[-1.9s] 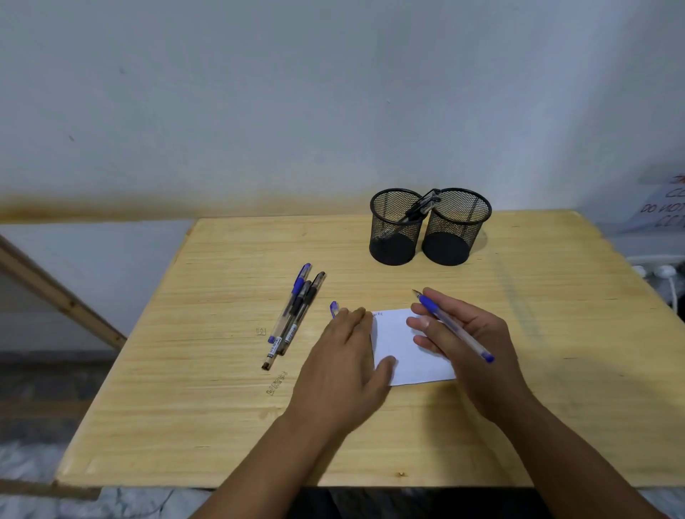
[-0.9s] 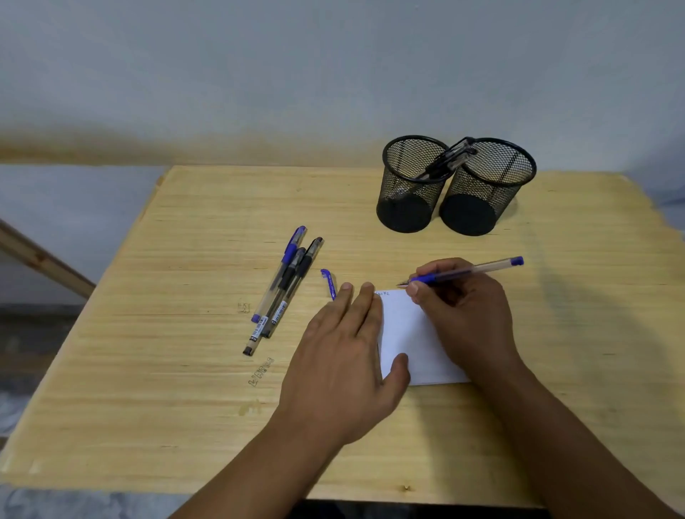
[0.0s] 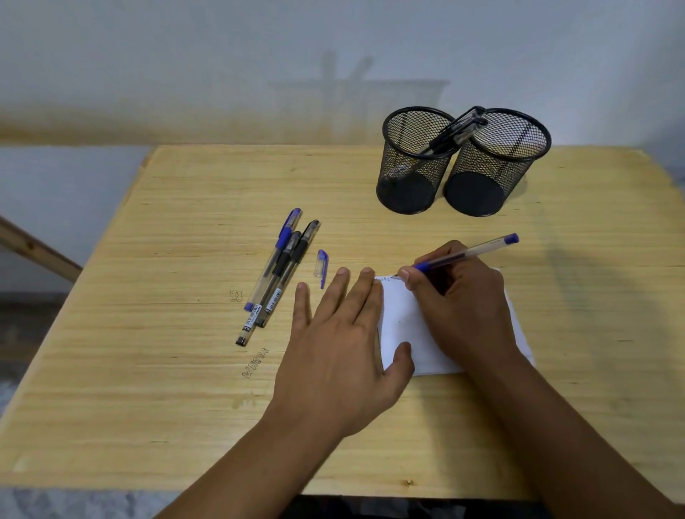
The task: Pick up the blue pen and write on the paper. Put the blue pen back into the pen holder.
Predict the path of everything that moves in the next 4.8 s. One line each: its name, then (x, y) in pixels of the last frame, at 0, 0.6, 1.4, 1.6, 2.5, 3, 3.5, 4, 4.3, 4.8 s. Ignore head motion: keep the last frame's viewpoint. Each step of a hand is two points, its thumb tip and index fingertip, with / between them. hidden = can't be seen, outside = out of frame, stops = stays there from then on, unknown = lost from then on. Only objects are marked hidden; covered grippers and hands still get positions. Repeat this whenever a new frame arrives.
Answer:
blue gel pen: (457, 257) (458, 257) (463, 258) (466, 257) (482, 254) (522, 248) (550, 301) (565, 303) (547, 295) (512, 312)
clear pen cap with blue clip: (322, 268) (322, 268) (322, 268) (322, 268) (322, 268) (322, 268) (324, 269) (367, 266) (400, 294) (419, 311)
left hand: (404, 339)/(377, 278) (406, 338)/(378, 275) (405, 337)/(378, 277) (405, 339)/(377, 277) (405, 340)/(376, 276) (410, 341)/(377, 280) (305, 265)/(344, 251) (367, 274)/(373, 268) (401, 307)/(401, 298) (413, 314)/(415, 306)
right hand: (405, 265)/(413, 267) (405, 267)/(417, 269) (409, 269)/(419, 268) (409, 267)/(419, 267) (424, 258)/(431, 261) (459, 247)/(469, 240) (483, 300)/(492, 297) (485, 303)/(497, 294) (472, 307)/(489, 294) (446, 327)/(458, 315)

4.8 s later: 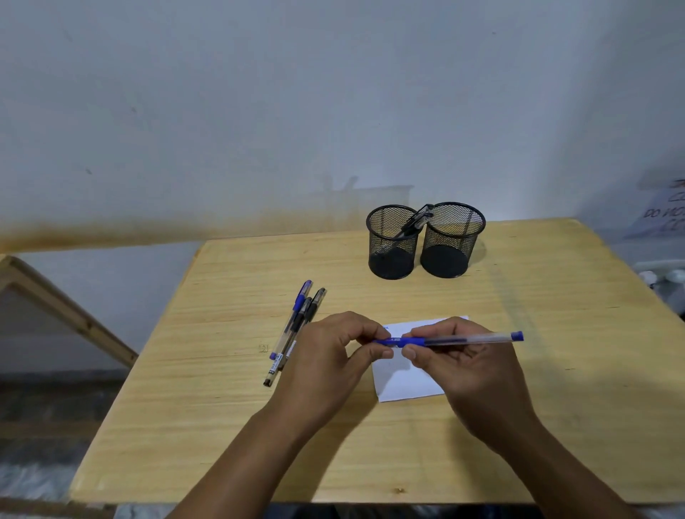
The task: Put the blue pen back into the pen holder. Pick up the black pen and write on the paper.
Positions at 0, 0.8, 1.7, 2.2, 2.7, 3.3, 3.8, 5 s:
blue gel pen: (455, 340) (454, 257) (400, 239) (406, 233) stops
clear pen cap with blue clip: (390, 342) (410, 290) (421, 240) (426, 217) stops
black gel pen: (303, 326) (303, 326) (303, 326) (303, 326) (303, 330) (385, 312) (443, 325) (447, 377)
clear pen cap with black clip: (318, 297) (318, 297) (318, 297) (318, 297) (324, 302) (410, 273) (428, 273) (346, 322)
left hand: (387, 346)/(387, 339) (408, 303)/(402, 286) (392, 264)/(382, 248) (314, 349)/(323, 322) (287, 372)/(303, 349) (355, 369)/(363, 355) (405, 342)/(409, 327) (348, 306)/(342, 289)
right hand: (406, 351)/(411, 341) (426, 278)/(433, 274) (396, 221)/(400, 208) (356, 283)/(346, 271) (333, 301)/(322, 298) (403, 285)/(402, 257) (433, 290)/(418, 280) (435, 344)/(432, 327)

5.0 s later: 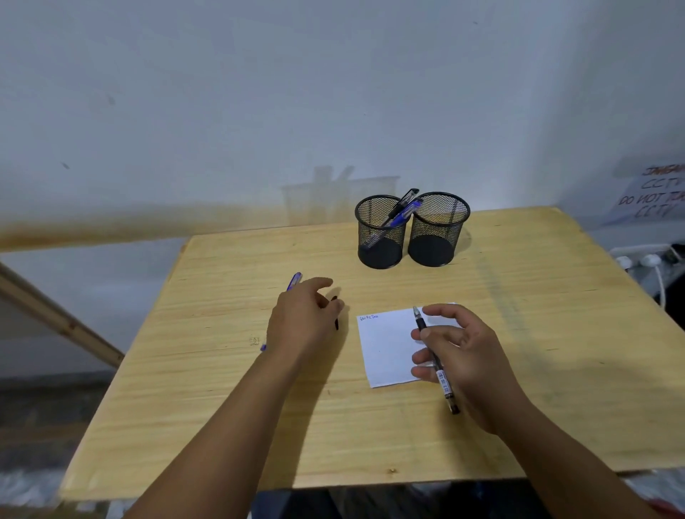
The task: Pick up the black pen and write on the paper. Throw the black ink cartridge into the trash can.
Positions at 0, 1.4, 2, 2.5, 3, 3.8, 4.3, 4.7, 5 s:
black gel pen: (436, 360) (424, 289) (421, 292) (426, 290) (440, 283) (491, 311) (556, 325) (566, 326) (567, 336)
clear pen cap with black clip: (336, 312) (328, 305) (328, 305) (328, 305) (328, 305) (334, 296) (416, 294) (462, 307) (476, 315)
left hand: (338, 296)/(332, 280) (382, 363)/(361, 320) (383, 361)/(362, 314) (383, 362)/(362, 314) (383, 362)/(362, 318) (339, 292)/(343, 296) (399, 290)/(395, 283) (444, 306)/(444, 305) (462, 316)/(459, 314)
right hand: (424, 330)/(421, 314) (393, 299)/(396, 300) (387, 304)/(393, 306) (392, 299)/(398, 303) (408, 289)/(406, 291) (443, 315)/(444, 312) (486, 323)/(492, 312) (494, 326)/(509, 311) (508, 334)/(515, 319)

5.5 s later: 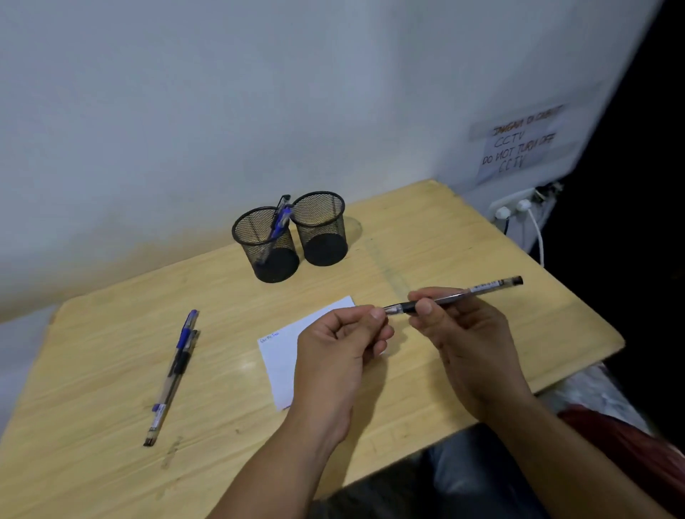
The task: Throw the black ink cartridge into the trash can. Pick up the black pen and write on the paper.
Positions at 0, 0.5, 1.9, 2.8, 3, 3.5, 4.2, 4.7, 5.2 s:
black gel pen: (449, 299) outside hidden hidden hidden hidden hidden hidden hidden
clear pen cap with black clip: (390, 310) (651, 385) hidden hidden hidden hidden hidden hidden hidden
black gel pen with white label: (171, 388) (171, 388) (171, 388) (171, 388) (173, 392) (167, 374) (265, 333) (285, 337) (322, 341)
clear pen cap with black clip: (192, 340) (192, 340) (192, 340) (192, 340) (190, 340) (173, 328) (240, 326) (246, 325) (212, 331)
left hand: (379, 312)/(382, 314) (571, 362)/(561, 328) (480, 312)/(470, 280) (181, 333)/(191, 317) (192, 334)/(199, 319) (178, 320)/(183, 312) (249, 321)/(234, 319) (261, 324)/(245, 322) (217, 320)/(217, 306)
right hand: (420, 305)/(413, 298) outside (672, 346)/(670, 328) (168, 437)/(178, 383) (118, 465)/(160, 369) (160, 427)/(165, 374) (272, 338)/(263, 330) (260, 332)/(263, 335) (316, 321)/(298, 303)

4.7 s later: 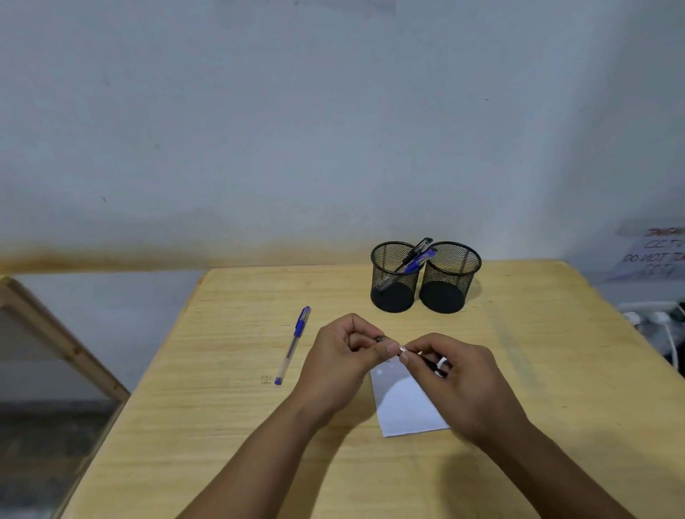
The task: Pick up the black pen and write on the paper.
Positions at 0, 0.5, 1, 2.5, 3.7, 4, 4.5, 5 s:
black gel pen with white label: (437, 369) (454, 387) (447, 391) (435, 335) stops
clear pen cap with black clip: (389, 345) (349, 338) (331, 343) (319, 349) stops
left hand: (398, 348)/(382, 341) (352, 329)/(354, 317) (332, 338)/(336, 342) (400, 408)/(374, 345) stops
right hand: (404, 355)/(403, 359) (441, 363)/(429, 340) (441, 364)/(429, 346) (408, 348)/(412, 343) (404, 349)/(413, 351) stops

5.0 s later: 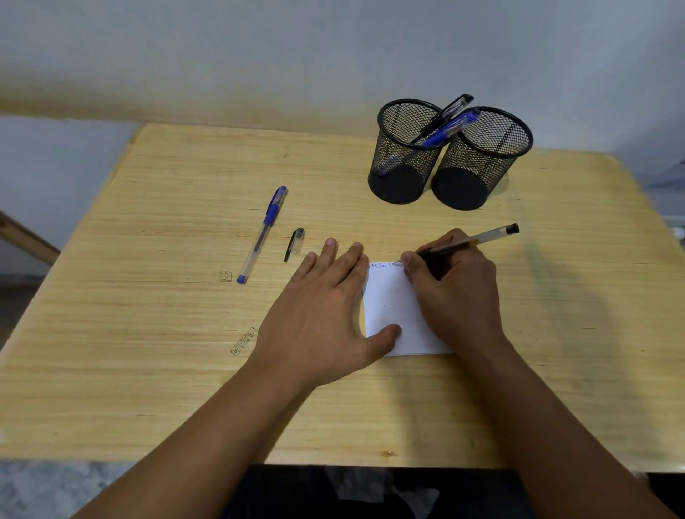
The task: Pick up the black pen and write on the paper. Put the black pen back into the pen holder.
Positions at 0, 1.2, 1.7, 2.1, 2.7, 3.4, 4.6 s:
black gel pen with white label: (460, 245) (469, 242) (499, 236) (538, 254) (587, 269) (651, 281) (616, 252)
clear pen cap with black clip: (295, 244) (295, 244) (295, 244) (318, 239) (357, 230) (504, 221) (522, 259)
left hand: (398, 323)/(369, 242) (398, 324)/(367, 244) (396, 318)/(369, 247) (320, 225)/(323, 193) (351, 210)/(358, 207) (469, 206)/(461, 196) (493, 258)/(496, 260)
right hand: (407, 252)/(417, 255) (416, 246)/(428, 248) (447, 235)/(448, 245) (479, 251)/(480, 262) (507, 270)/(521, 257) (551, 262)/(586, 251) (548, 257)/(576, 246)

